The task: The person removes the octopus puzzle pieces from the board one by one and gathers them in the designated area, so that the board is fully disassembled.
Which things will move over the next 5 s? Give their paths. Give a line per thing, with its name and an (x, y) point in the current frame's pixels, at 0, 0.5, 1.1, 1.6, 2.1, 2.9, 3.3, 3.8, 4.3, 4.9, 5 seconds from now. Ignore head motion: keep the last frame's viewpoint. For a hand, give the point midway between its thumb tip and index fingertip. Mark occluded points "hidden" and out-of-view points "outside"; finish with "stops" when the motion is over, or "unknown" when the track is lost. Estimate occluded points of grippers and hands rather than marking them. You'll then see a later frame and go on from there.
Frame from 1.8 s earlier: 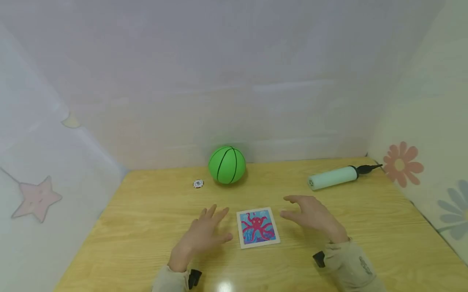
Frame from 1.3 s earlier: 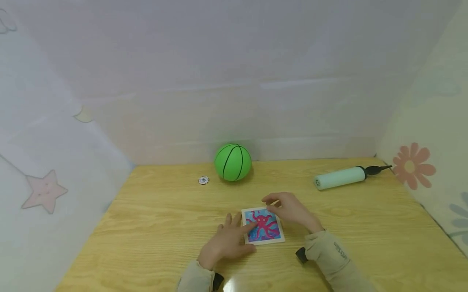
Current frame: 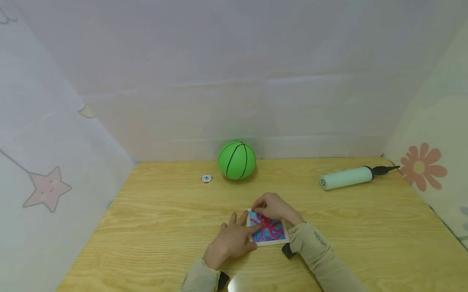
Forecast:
blue corner puzzle piece with red tentacle tip: (254, 216) (254, 216) (254, 216) (254, 216) (254, 216) (253, 214) (253, 213) (264, 202) (290, 202) (295, 205) (295, 206)
right hand: (248, 211) (247, 212) (247, 212) (246, 211) (247, 210) (247, 209) (246, 209) (258, 199) (283, 198) (289, 202) (289, 202)

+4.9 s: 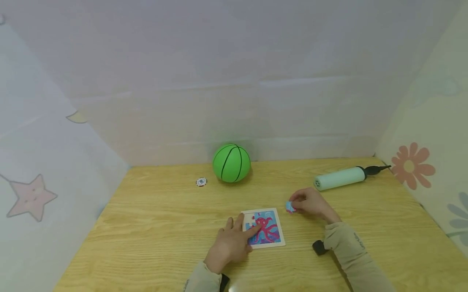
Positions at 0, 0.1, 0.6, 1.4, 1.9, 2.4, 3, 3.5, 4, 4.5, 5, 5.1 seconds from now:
blue and red edge puzzle piece: (260, 217) (260, 217) (260, 217) (260, 217) (260, 217) (258, 216) (258, 216) (259, 216) (258, 214) (260, 204) (278, 202) (283, 201)
right hand: (285, 203) (285, 204) (285, 205) (264, 202) (252, 209) (251, 213) (253, 214) (253, 212) (252, 213) (254, 203) (273, 200) (278, 200)

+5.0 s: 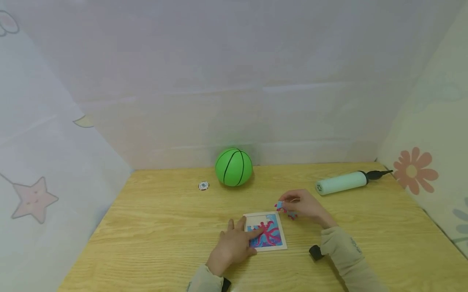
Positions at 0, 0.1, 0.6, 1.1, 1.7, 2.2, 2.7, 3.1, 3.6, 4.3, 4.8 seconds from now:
blue and red edge puzzle piece: (280, 205) (285, 204) (302, 207) (312, 209) (313, 212) stops
right hand: (274, 204) (279, 203) (299, 204) (306, 206) (309, 209) (310, 209) (303, 203) (290, 205) (268, 210) (263, 215) (265, 217)

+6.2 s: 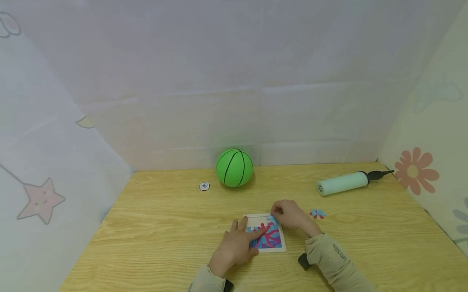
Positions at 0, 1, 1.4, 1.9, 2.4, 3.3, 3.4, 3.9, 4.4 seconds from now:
light blue corner puzzle piece with red curve: (273, 220) (282, 206) (296, 203) (318, 205) (338, 211) (341, 215) stops
right hand: (267, 215) (278, 201) (291, 198) (313, 199) (330, 206) (334, 211) (333, 210) (312, 206) (270, 208)

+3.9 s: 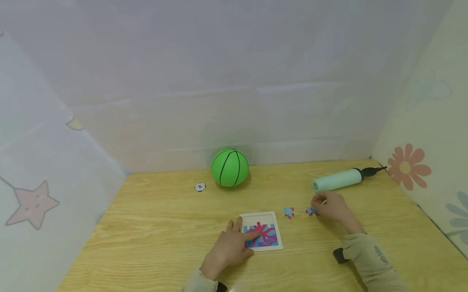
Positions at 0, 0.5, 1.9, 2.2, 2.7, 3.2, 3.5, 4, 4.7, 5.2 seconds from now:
blue edge puzzle piece with red tentacles: (248, 229) (248, 229) (248, 231) (248, 231) (250, 227) (260, 219) (273, 218) (291, 226) (291, 231) (293, 232)
right hand: (307, 204) (266, 207) (241, 227) (242, 227) (243, 225) (253, 217) (265, 217) (283, 223) (284, 228) (283, 226)

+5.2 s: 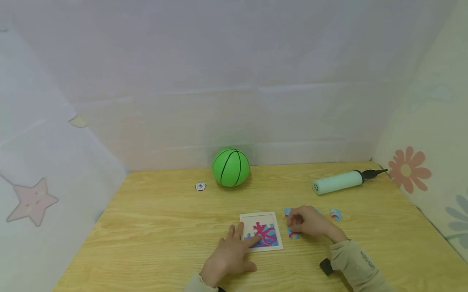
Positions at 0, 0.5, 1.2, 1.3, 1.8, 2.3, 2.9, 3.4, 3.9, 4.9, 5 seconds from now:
right hand: (284, 227) (261, 223) (251, 223) (252, 223) (252, 223) (251, 222) (251, 222) (252, 223) stops

